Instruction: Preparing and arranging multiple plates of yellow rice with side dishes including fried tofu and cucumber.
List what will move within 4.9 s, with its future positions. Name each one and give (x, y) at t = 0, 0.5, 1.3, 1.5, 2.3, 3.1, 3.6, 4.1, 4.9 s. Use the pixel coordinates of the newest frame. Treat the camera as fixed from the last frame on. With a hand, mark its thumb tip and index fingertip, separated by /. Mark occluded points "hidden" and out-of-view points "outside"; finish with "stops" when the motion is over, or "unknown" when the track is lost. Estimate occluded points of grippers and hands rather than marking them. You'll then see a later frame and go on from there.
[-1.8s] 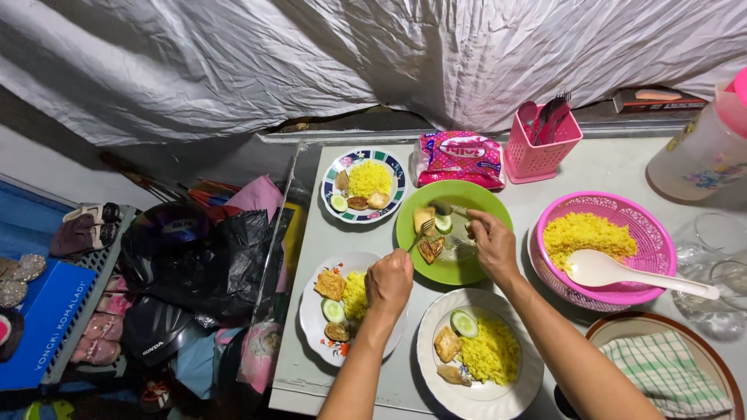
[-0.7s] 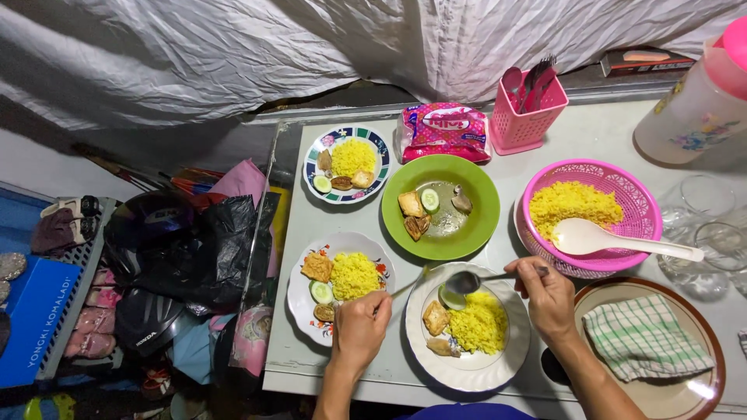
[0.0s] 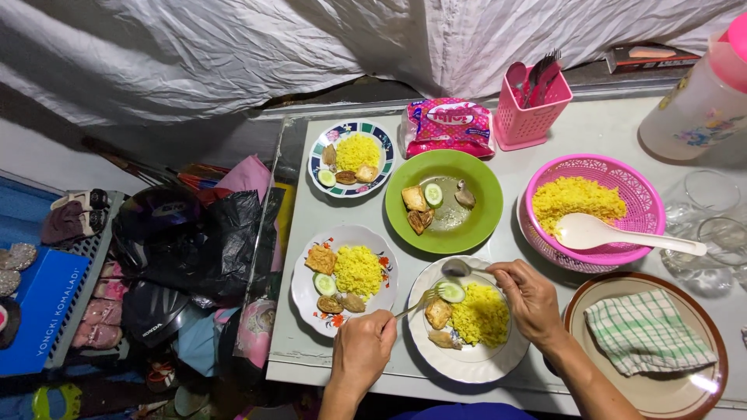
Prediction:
metal fork: (414, 307) (419, 311) (416, 299) (406, 286) (395, 233) (394, 233) (420, 240) (425, 241) (420, 245)
metal spoon: (469, 270) (475, 283) (478, 271) (481, 246) (456, 224) (462, 211) (465, 222) stops
left hand: (395, 320)/(389, 328) (401, 323)/(396, 328) (393, 315)/(389, 322) (386, 302)/(386, 303) (381, 256)/(379, 264) (380, 254)/(379, 259) (401, 257)/(401, 262) (408, 266)/(408, 264) (399, 279)/(396, 267)
right hand: (497, 275)/(489, 272) (497, 274)/(493, 276) (509, 276)/(502, 274) (527, 252)/(514, 250) (484, 225)/(477, 222) (493, 224)/(485, 215) (497, 239)/(492, 230) (498, 248)/(494, 238) (502, 262)/(501, 251)

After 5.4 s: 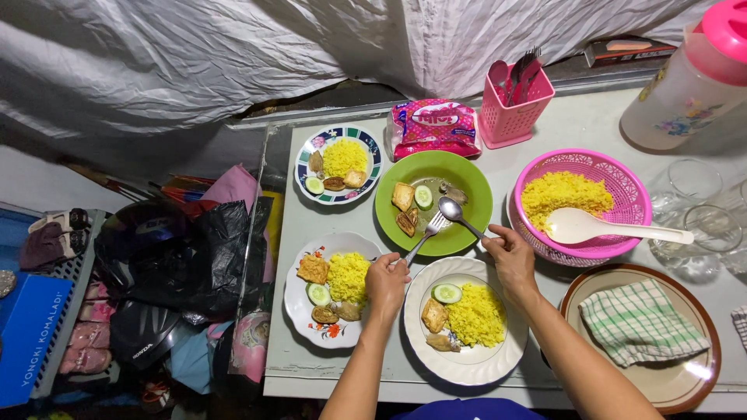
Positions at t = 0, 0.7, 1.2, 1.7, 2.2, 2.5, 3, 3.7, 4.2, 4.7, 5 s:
metal fork: (420, 243) (401, 248) (387, 245) (396, 263) (404, 319) (416, 350) (411, 349) (410, 325) (414, 244) (418, 247) (430, 232)
metal spoon: (462, 220) (461, 228) (436, 221) (453, 232) (468, 290) (476, 311) (471, 326) (479, 285) (460, 233) (466, 228) (466, 228)
brown fried side dish piece: (411, 218) (411, 218) (408, 221) (429, 234) (438, 305) (457, 325) (453, 338) stops
left hand: (403, 261)/(399, 255) (385, 276)/(385, 271) (375, 274)/(373, 267) (375, 292)/(374, 286) (372, 339)/(374, 332) (377, 361)/(378, 354) (378, 361)/(380, 354) (377, 338)/(379, 331) (398, 266)/(396, 261) (401, 297)/(392, 276) (400, 304)/(391, 277)
right hand: (484, 242)/(489, 227) (498, 219)/(493, 213) (462, 221)/(457, 217) (494, 230)/(487, 226) (510, 275)/(499, 275) (508, 296)/(498, 296) (496, 326)/(490, 319) (526, 286)/(515, 282) (497, 243)/(489, 235) (517, 310)/(523, 285) (506, 325)/(517, 297)

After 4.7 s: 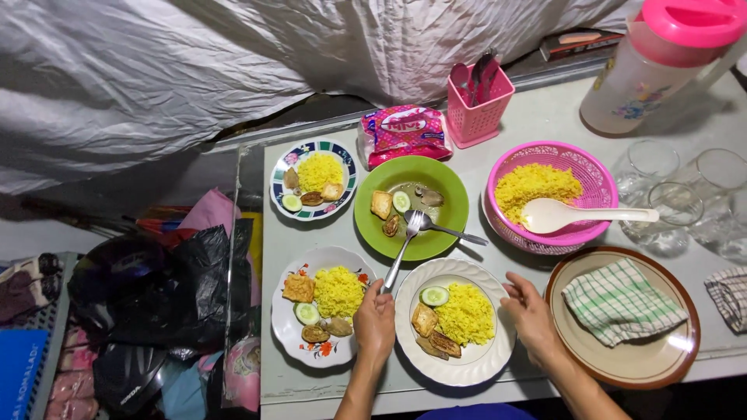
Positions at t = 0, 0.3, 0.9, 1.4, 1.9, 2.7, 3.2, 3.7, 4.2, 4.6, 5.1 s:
metal fork: (403, 250) (413, 235) stops
green and white checked cloth: (621, 301) (621, 301) (643, 302) (674, 306) (638, 295) (708, 314) (725, 292) (711, 283) (665, 304) (709, 302) (700, 334)
left hand: (390, 301)/(380, 281) (390, 308)/(378, 282) (538, 323)/(532, 299) (560, 328)/(549, 287) (559, 321)/(546, 280) (564, 319)/(545, 286) (568, 315)/(558, 282) (570, 311)/(560, 283) (568, 310)/(557, 283) (561, 311)/(551, 285) (563, 312)/(551, 286)
right hand: (504, 300)/(507, 275) (495, 316)/(503, 287) (594, 313)/(622, 274) (661, 335)/(639, 282) (625, 333)/(588, 288) (669, 331)/(676, 285) (685, 321)/(682, 274) (670, 313)/(651, 270) (635, 327)/(606, 293) (703, 311)/(667, 301) (696, 346)/(652, 345)

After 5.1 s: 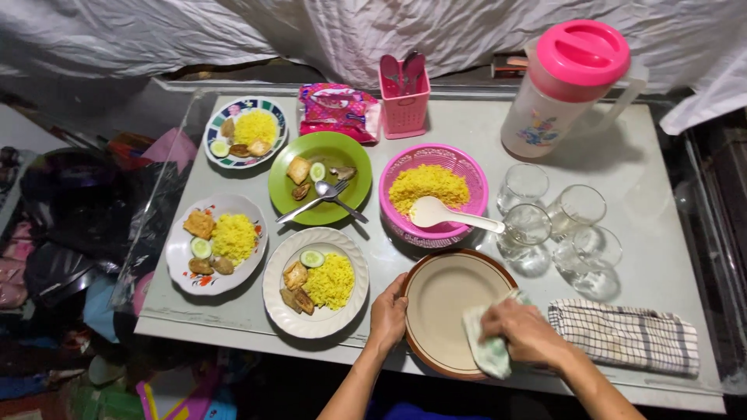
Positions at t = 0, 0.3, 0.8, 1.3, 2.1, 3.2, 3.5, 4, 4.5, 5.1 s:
green and white checked cloth: (493, 334) (450, 293) (433, 310) (438, 298) (552, 290) stops
beige plate with brown rim: (462, 313) (464, 312) (463, 314) (463, 314) (451, 289) stops
white rice paddle: (446, 216) (446, 216) (446, 216) (446, 216) (444, 216) (433, 205) stops
clear drinking glass: (588, 252) (588, 252) (588, 252) (588, 252) (588, 252) (588, 252) (588, 252) (574, 235) (614, 239) (614, 230)
tall clear drinking glass: (574, 211) (574, 211) (574, 211) (574, 211) (574, 211) (574, 211) (574, 211) (571, 197) (576, 196) (632, 172)
left hand: (405, 297)/(406, 273) (402, 298)/(403, 274) (401, 300)/(402, 275) (403, 295)/(403, 270) (396, 290)/(386, 263) (375, 241)/(375, 212) (413, 239)/(421, 215) (551, 220)/(577, 195) (580, 212)/(581, 212) (610, 209)/(609, 209)
right hand: (505, 349)/(471, 342) (460, 321)/(432, 294) (441, 331)/(412, 311) (459, 312)/(430, 294) (503, 254)/(498, 237) (458, 242)/(468, 208) (526, 251)/(550, 222) (551, 249)/(613, 205) (593, 255)/(643, 209) (588, 254)/(642, 189)

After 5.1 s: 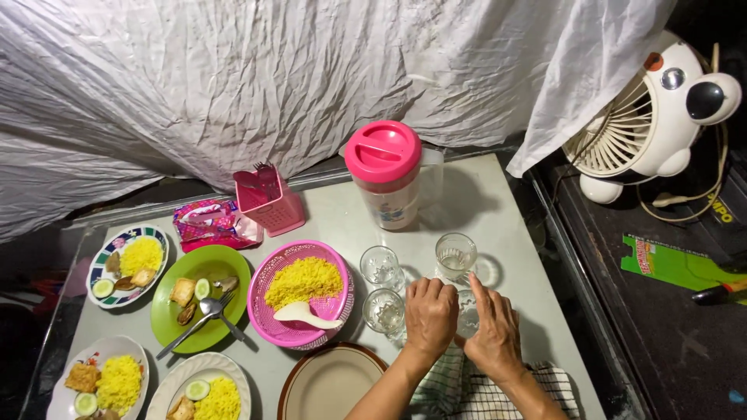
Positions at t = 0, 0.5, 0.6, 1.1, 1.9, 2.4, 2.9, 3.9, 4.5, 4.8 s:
beige plate with brown rim: (334, 391) (334, 391) (334, 391) (334, 391) (334, 391) (334, 391) (334, 391) (334, 391) (334, 391) (336, 411)
pink basket of yellow rice: (299, 293) (299, 293) (299, 293) (299, 293) (299, 293) (299, 293) (299, 293) (254, 314) (73, 363) (73, 363)
clear drinking glass: (467, 309) (472, 304) (484, 300) (506, 297) (504, 301) (491, 296) (480, 294) stops
clear drinking glass: (384, 312) (384, 312) (384, 312) (390, 311) (437, 296) stops
clear drinking glass: (379, 267) (379, 267) (379, 267) (379, 267) (377, 261) (403, 257) (421, 256) stops
left hand: (454, 294)/(451, 295) (449, 308)/(440, 282) (446, 327)/(444, 302) (407, 326)/(380, 282) (415, 278)/(408, 245) (390, 264)/(382, 245) (382, 269)/(370, 245) (284, 322)/(293, 308) (308, 343)/(308, 324) (305, 343)/(308, 327)
right hand: (452, 336)/(473, 272) (459, 327)/(481, 268) (468, 323)/(494, 263) (482, 316)/(507, 260) (492, 275)/(508, 239) (493, 302)/(511, 266) (479, 298)/(488, 269) (373, 311)/(370, 305) (409, 325)/(414, 310) (388, 346)/(390, 335)

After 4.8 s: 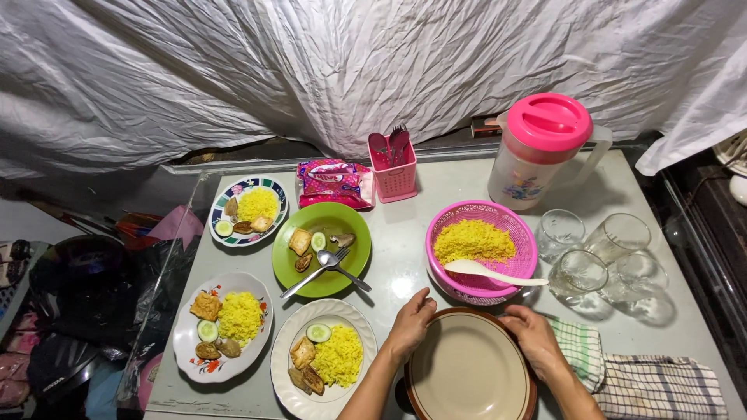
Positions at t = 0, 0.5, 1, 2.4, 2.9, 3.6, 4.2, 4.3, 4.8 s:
green and white checked cloth: (575, 352) (575, 352) (575, 352) (575, 352) (562, 321) (441, 275) (447, 287) (440, 328) (480, 254)
beige plate with brown rim: (469, 370) (471, 369) (465, 370) (455, 365) (439, 296) (476, 311) (478, 307) (460, 300) (456, 296)
white rice paddle: (486, 272) (473, 270) (475, 271) (500, 243) (575, 252) stops
left hand: (433, 303)/(427, 290) (418, 329)/(416, 309) (437, 296)/(428, 268) (427, 322)/(432, 322) (374, 275)/(396, 272) (398, 289)/(423, 278) (398, 285)/(421, 283) (383, 285)/(411, 287) (390, 279)/(414, 272)
right hand: (506, 318)/(504, 309) (506, 281)/(503, 267) (510, 285)/(503, 269) (527, 277)/(525, 267) (567, 335)/(571, 299) (454, 290)/(418, 257) (450, 317)/(421, 264) (446, 370)/(413, 321) (489, 285)/(466, 235)

